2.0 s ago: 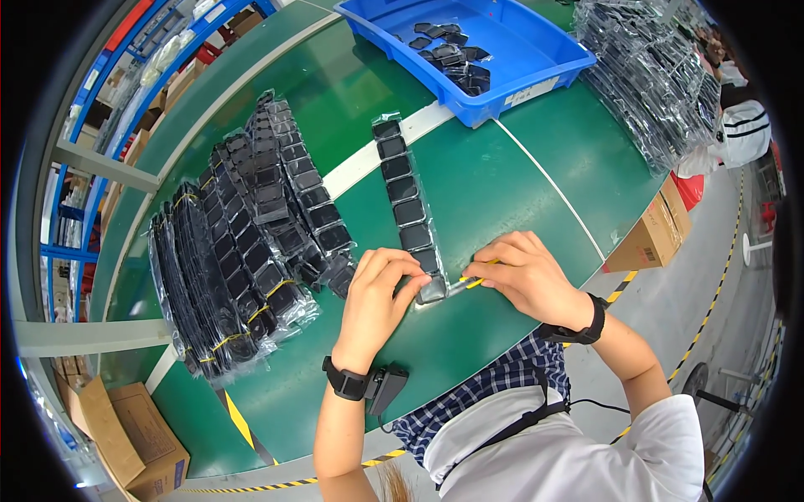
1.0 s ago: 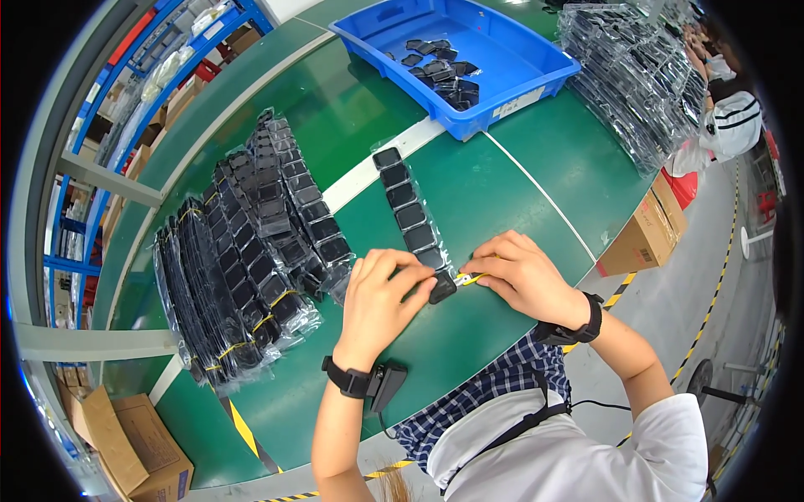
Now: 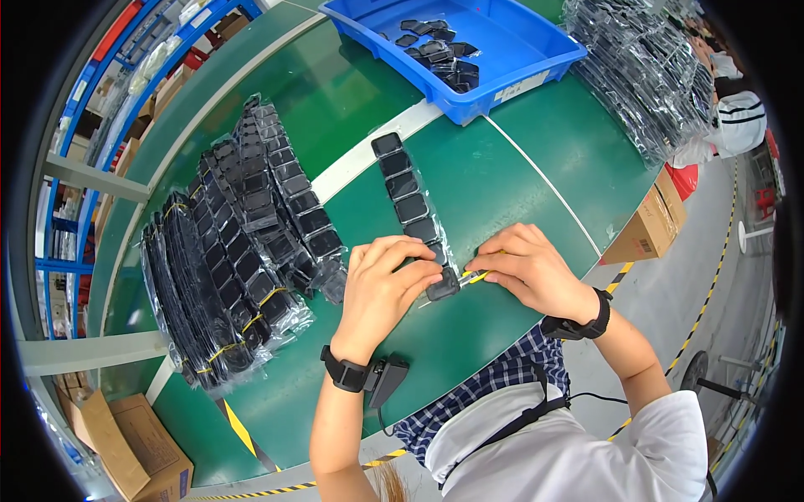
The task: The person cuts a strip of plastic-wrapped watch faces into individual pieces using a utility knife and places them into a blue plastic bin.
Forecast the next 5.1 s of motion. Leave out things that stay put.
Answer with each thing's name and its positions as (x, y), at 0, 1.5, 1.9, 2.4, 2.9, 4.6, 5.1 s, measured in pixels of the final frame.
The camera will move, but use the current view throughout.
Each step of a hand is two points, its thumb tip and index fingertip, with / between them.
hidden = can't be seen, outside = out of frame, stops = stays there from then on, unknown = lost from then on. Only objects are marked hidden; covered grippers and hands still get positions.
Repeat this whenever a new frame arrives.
yellow utility knife: (475, 277) (480, 290) (479, 300) (478, 300) (480, 307) (486, 294) (494, 292)
strip of wrapped watch faces: (413, 213) (428, 236) (439, 237) (439, 238) (444, 238) (439, 237) (436, 238)
left hand: (436, 280)/(433, 270) (446, 296)/(438, 284) (448, 300)/(438, 289) (448, 303)/(438, 292) (449, 302)/(437, 294) (446, 290)/(444, 280) (445, 290)/(441, 280)
right hand: (490, 281)/(474, 267) (497, 296)/(481, 282) (496, 306)/(479, 291) (494, 308)/(479, 291) (498, 315)/(482, 297) (500, 302)/(487, 287) (512, 300)/(497, 284)

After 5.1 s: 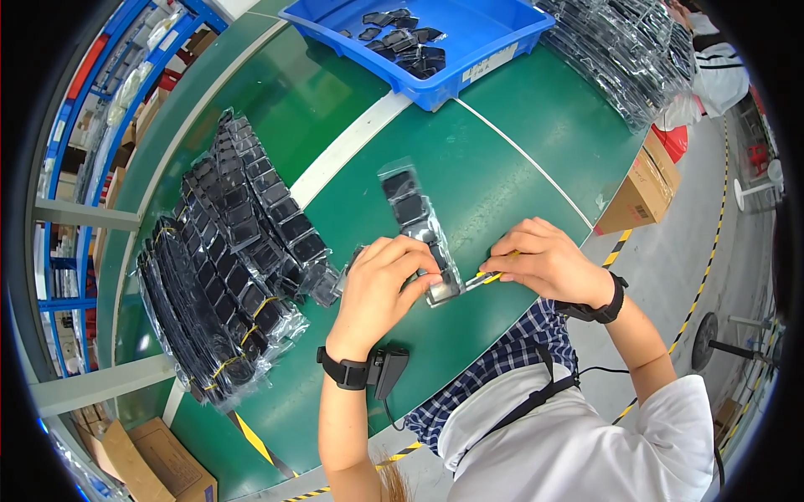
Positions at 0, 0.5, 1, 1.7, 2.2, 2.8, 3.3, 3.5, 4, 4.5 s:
yellow utility knife: (485, 277) (495, 278) (475, 258) (471, 272) (481, 267) (511, 265) (482, 240) (480, 260) (481, 270) (500, 279)
strip of wrapped watch faces: (418, 230) (422, 234) (430, 228) (421, 234) (425, 236) (424, 233) (428, 232) (434, 237) (436, 244) (437, 245)
left hand: (434, 280)/(428, 271) (410, 282)/(400, 269) (439, 306)/(437, 293) (436, 269)/(432, 261) (439, 269)/(434, 263) (432, 267)/(427, 260) (439, 292)/(440, 280) (447, 290)/(446, 279) (439, 273)/(434, 262) (439, 272)/(432, 261)
right hand: (504, 283)/(487, 269) (516, 288)/(499, 274) (492, 266)/(476, 250) (490, 277)/(472, 263) (500, 270)/(481, 258) (531, 266)/(514, 253) (502, 249)/(487, 230) (501, 263)/(485, 247) (499, 274)/(482, 259) (520, 271)/(502, 260)

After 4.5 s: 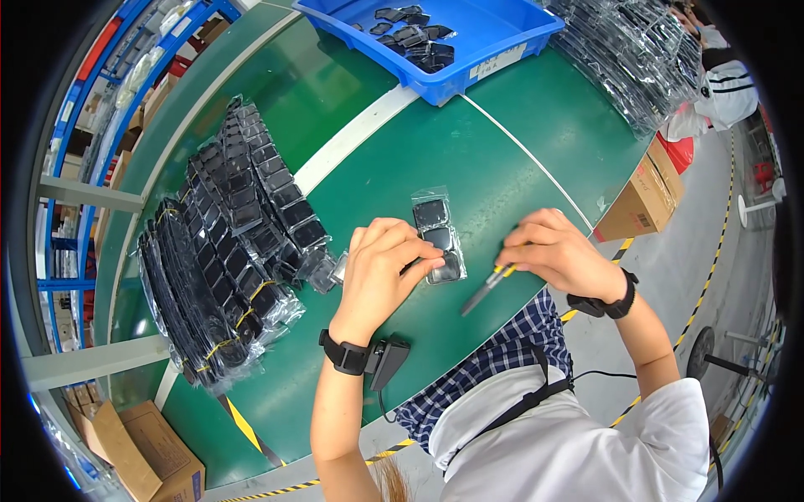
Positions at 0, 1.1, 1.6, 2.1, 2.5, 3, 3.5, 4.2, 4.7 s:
yellow utility knife: (499, 275) (480, 267) (478, 262) (512, 237) (506, 220) (486, 247) (480, 263) (502, 269) (531, 228)
strip of wrapped watch faces: (437, 237) (441, 249) (440, 251) (435, 246) (419, 241) (445, 252) (442, 263) (443, 265) (438, 260)
bunch of individually wrapped watch faces: (350, 262) (350, 262) (350, 262) (350, 262) (350, 262) (350, 262) (350, 262) (350, 262) (374, 230)
left hand: (438, 265)/(432, 254) (438, 264)/(437, 255) (437, 262)/(434, 252) (397, 252)/(391, 243) (414, 262)/(416, 244) (444, 280)/(445, 266) (440, 258)/(435, 249) (443, 256)/(437, 251) (430, 250)/(383, 204)
right hand: (519, 268)/(502, 256) (497, 273)/(483, 256) (499, 266)/(482, 250) (535, 247)/(523, 228) (525, 235)/(513, 212) (507, 257)/(493, 236) (498, 269)/(481, 254) (524, 261)/(508, 251) (552, 234)/(539, 218)

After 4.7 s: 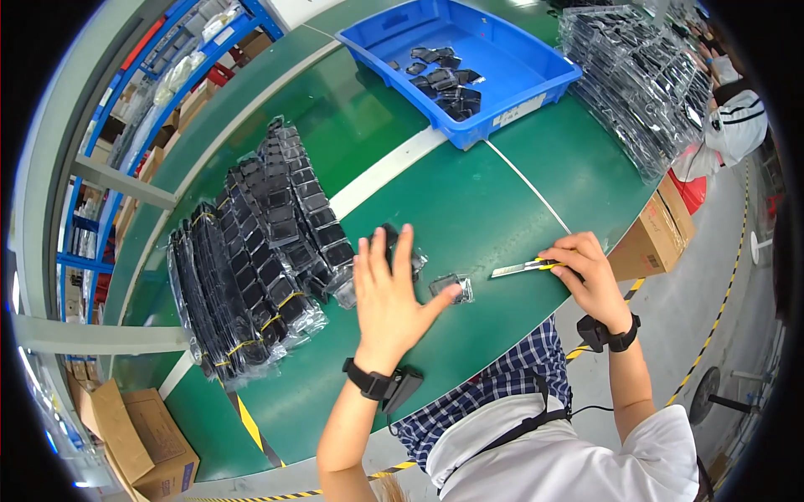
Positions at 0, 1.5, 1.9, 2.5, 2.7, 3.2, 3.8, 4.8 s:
yellow utility knife: (538, 265) (500, 291) (482, 307) (433, 284) (470, 240) (466, 294) (459, 298) (475, 301)
strip of wrapped watch faces: (313, 198) (313, 198) (316, 195) (336, 210) (352, 221) (368, 233) (372, 234) (379, 239)
bunch of individually wrapped watch faces: (396, 257) (457, 217) (457, 217) (457, 217) (473, 207) (480, 204) stops
left hand: (444, 280)/(406, 235) (390, 298)/(377, 279) (365, 250)/(357, 228) (379, 293)/(379, 274) (400, 304)/(401, 286) (428, 326)/(428, 313) (427, 300)/(416, 293) (434, 309)/(422, 301)
right hand: (557, 271)/(545, 256) (519, 301)/(507, 283) (489, 322)/(475, 302) (436, 298)/(428, 275) (474, 256)/(466, 235) (489, 301)/(469, 284) (477, 301)/(455, 288) (492, 305)/(469, 295)

